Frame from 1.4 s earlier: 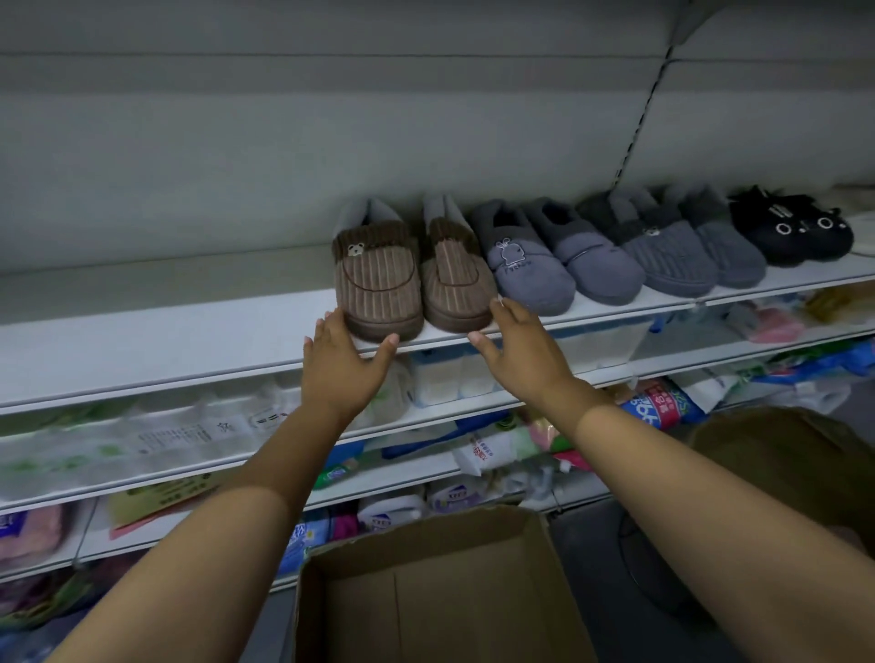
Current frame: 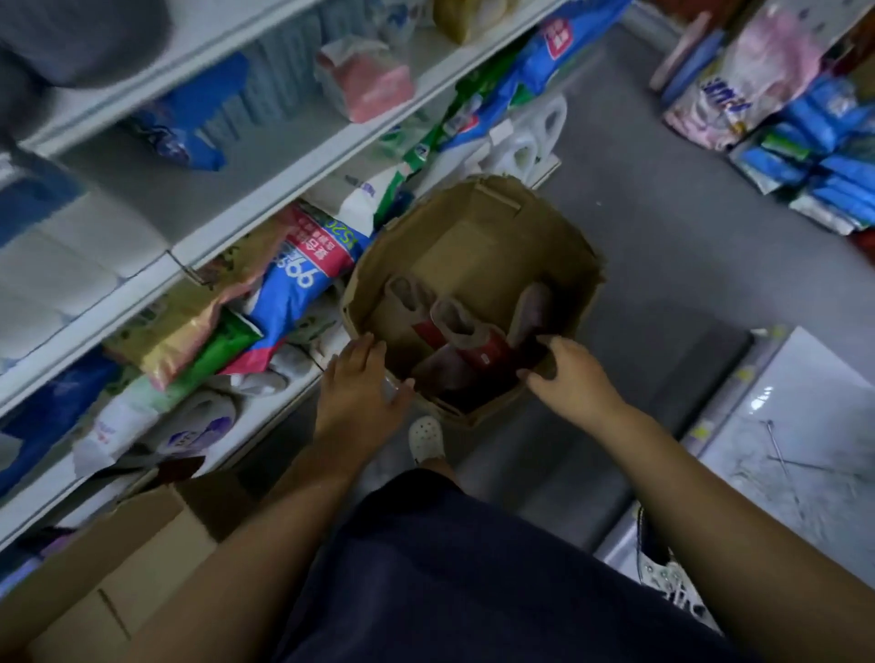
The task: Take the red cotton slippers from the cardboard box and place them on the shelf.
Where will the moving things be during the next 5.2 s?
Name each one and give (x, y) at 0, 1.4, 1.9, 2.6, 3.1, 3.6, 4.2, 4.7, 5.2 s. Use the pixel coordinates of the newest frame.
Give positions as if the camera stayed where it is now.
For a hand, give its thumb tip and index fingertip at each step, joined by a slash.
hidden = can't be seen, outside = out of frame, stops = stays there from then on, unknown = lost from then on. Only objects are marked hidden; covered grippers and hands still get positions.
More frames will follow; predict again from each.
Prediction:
red fur-lined slipper: (417, 312) (427, 325) (424, 348) (444, 347) (490, 340) (487, 545) outside hidden hidden
red fur-lined slipper: (473, 336) (473, 336) (414, 300) (436, 285) (531, 264) (574, 498) hidden hidden hidden
left hand: (410, 383)/(381, 353) (443, 341)/(436, 356) (435, 358)/(440, 370) (450, 362)/(455, 372) (482, 364)/(486, 369) (467, 536)/(425, 523) outside outside unknown
right hand: (521, 375)/(537, 348) (435, 294)/(446, 324) (427, 328)/(450, 327) (431, 297)/(453, 305) (498, 287)/(498, 295) (478, 423)/(452, 384) outside outside unknown

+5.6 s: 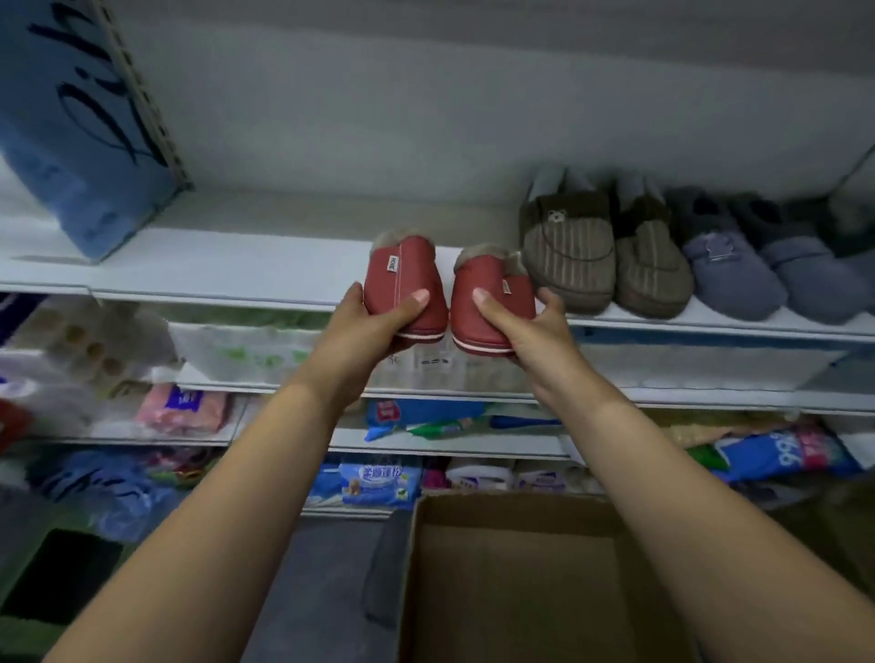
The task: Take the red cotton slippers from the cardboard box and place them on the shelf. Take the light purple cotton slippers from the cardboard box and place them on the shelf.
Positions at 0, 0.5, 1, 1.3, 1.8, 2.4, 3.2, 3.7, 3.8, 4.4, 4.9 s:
red fur-lined slipper: (405, 286) (420, 261) (421, 250) (418, 248) (401, 239) stops
red fur-lined slipper: (489, 299) (465, 254) (467, 240) (469, 244) (513, 268) hidden hidden hidden hidden hidden hidden
left hand: (429, 301)/(402, 289) (430, 300)/(392, 265) (430, 275)/(378, 234) (420, 281)/(383, 252) (514, 458)/(479, 398) outside outside outside outside outside outside
right hand: (472, 296)/(522, 285) (449, 281)/(506, 253) (464, 261)/(507, 246) (464, 288)/(501, 262) (586, 462)/(605, 393) outside outside outside outside outside outside

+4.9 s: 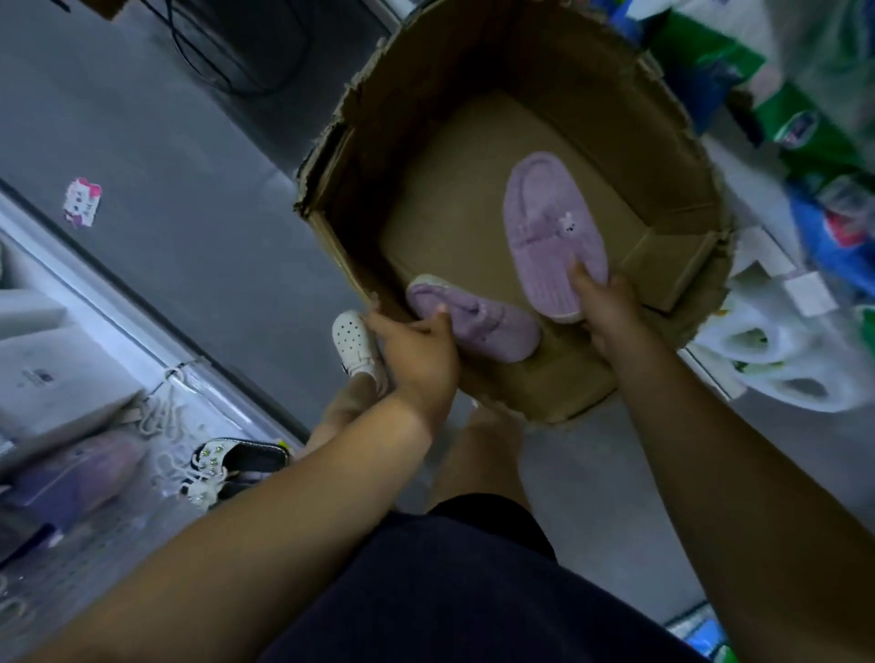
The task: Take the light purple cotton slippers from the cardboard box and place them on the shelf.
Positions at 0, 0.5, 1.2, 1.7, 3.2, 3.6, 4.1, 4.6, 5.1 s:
light purple bunny slipper: (474, 320) (484, 316) (474, 220) (479, 245) hidden hidden hidden hidden hidden
light purple bunny slipper: (554, 236) (574, 250) (558, 233) (605, 239) hidden hidden hidden hidden hidden
left hand: (442, 298)/(389, 300) (496, 293)/(489, 314) (498, 242)/(478, 263) (494, 275)/(483, 274) unknown
right hand: (565, 255)/(568, 269) (588, 268)/(584, 278) (575, 251)/(567, 268) (632, 266)/(611, 271) unknown

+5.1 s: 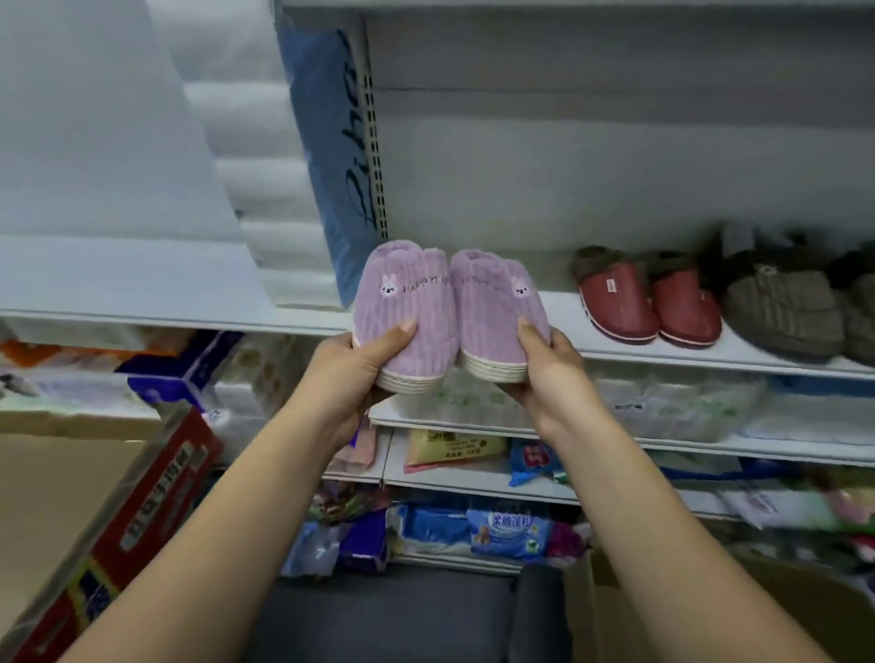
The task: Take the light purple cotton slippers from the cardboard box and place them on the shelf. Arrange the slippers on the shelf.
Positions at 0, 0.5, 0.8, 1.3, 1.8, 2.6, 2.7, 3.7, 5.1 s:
brown ribbed slipper: (777, 301) (777, 301) (777, 301) (777, 301) (777, 301) (777, 301) (777, 301) (777, 301) (702, 290)
brown ribbed slipper: (859, 308) (859, 308) (859, 308) (859, 308) (859, 308) (859, 308) (859, 308) (859, 308) (800, 295)
red fur-lined slipper: (614, 295) (614, 295) (614, 295) (614, 295) (614, 295) (565, 290) (555, 287) (543, 279) (543, 279)
red fur-lined slipper: (682, 301) (682, 301) (682, 301) (682, 301) (682, 301) (612, 285) (600, 281) (593, 284) (593, 284)
light purple bunny slipper: (406, 316) (417, 282) (431, 272) (424, 272) stops
light purple bunny slipper: (498, 314) (493, 288) (489, 275) (478, 275) stops
left hand: (412, 328)/(400, 336) (434, 285)/(403, 281) (449, 301)/(416, 270) (425, 304)/(412, 266) (536, 286)/(520, 246) (575, 322)/(558, 269) (562, 316)/(547, 266) (674, 316)/(662, 276) (748, 341)/(701, 293)
right hand: (521, 320)/(517, 319) (497, 292)/(522, 289) (482, 284)/(514, 270) (481, 278)/(497, 275) (605, 249)/(615, 242) (609, 297)/(621, 283) (599, 292)/(611, 280) (778, 335)/(801, 330) (826, 333)/(844, 303)

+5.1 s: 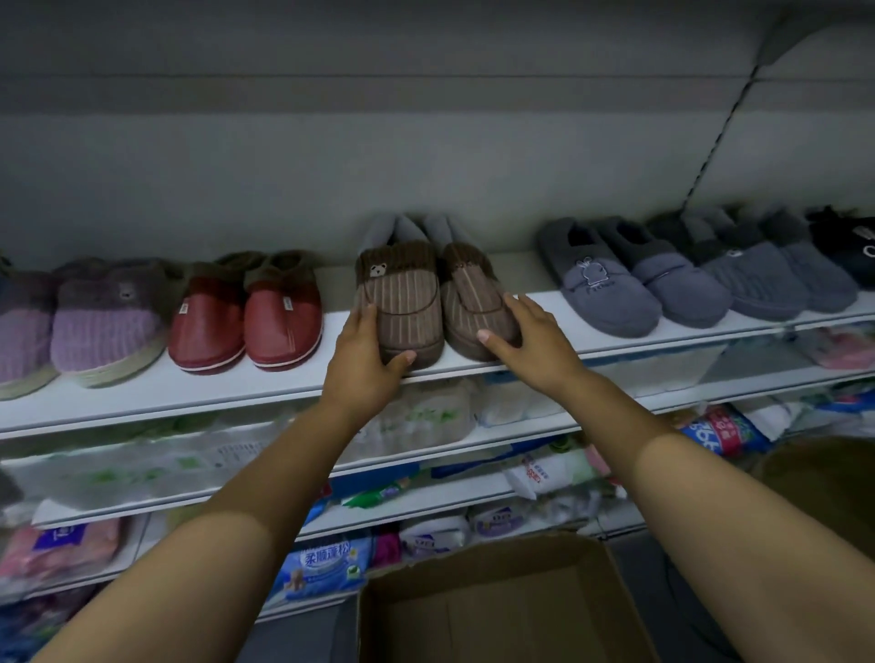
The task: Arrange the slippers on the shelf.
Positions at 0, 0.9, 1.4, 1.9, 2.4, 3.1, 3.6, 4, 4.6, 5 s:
brown ribbed slipper: (401, 294) (368, 299) (368, 299) (368, 299) (368, 299) hidden hidden hidden hidden hidden
gray-purple plush slipper: (599, 279) (611, 279) (568, 280) (570, 284) (570, 284) (570, 284) hidden hidden hidden hidden
gray-purple plush slipper: (667, 273) (656, 274) (610, 275) (594, 269) stops
gray ribbed slipper: (804, 258) (804, 258) (804, 258) (804, 258) (792, 252) (775, 261) (744, 261) stops
black cat slipper: (848, 246) (848, 246) (848, 246) (848, 246) (848, 246) (848, 246) (870, 251) (830, 251) (813, 252) (825, 251)
black cat slipper: outside outside outside outside outside outside outside outside (867, 245) (864, 245)
left hand: (412, 353)/(370, 306) (639, 331)/(598, 287) (596, 335)/(556, 294) (733, 335)/(695, 304) (810, 303)/(735, 270) (821, 302)/(762, 277) outside outside/(856, 245) (869, 279)/(819, 254) (861, 282)/(820, 253)
right hand: (481, 332)/(507, 294) (677, 315)/(688, 283) (632, 312)/(638, 288) (822, 306)/(823, 290) (816, 298)/(815, 259) (860, 293)/(853, 262) outside outside outside outside

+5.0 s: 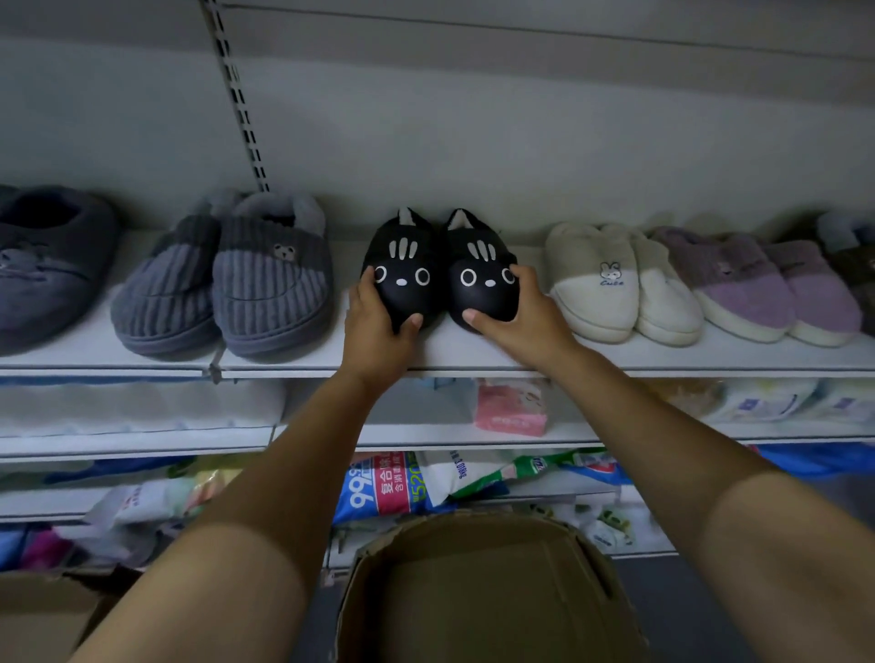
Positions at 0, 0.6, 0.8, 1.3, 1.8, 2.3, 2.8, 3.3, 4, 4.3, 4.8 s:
cream white slipper: (593, 280) (593, 280) (599, 278) (570, 279) (576, 282) (576, 282) (576, 282) (576, 282) (576, 282) hidden hidden
cream white slipper: (663, 287) (663, 287) (657, 280) (638, 279) (640, 281) (640, 281) (640, 281) (640, 281) (640, 281) (640, 281) hidden
light purple ribbed slipper: (729, 284) (729, 284) (729, 284) (729, 284) (729, 284) (759, 288) (814, 274) outside outside hidden hidden
light purple ribbed slipper: (811, 291) (811, 291) (811, 291) (811, 291) (811, 291) (815, 288) (873, 288) outside stops
left hand: (416, 321)/(371, 272) (594, 331)/(554, 286) (639, 327)/(585, 289) (596, 324)/(544, 291) (788, 318)/(729, 276) (810, 331)/(737, 302) (825, 319)/(779, 275) outside outside outside outside
right hand: (466, 315)/(503, 273) (652, 329)/(683, 297) (649, 334)/(677, 294) (637, 338)/(652, 292) (833, 318)/(845, 291) (818, 313)/(813, 283) outside/(858, 265) outside outside outside outside

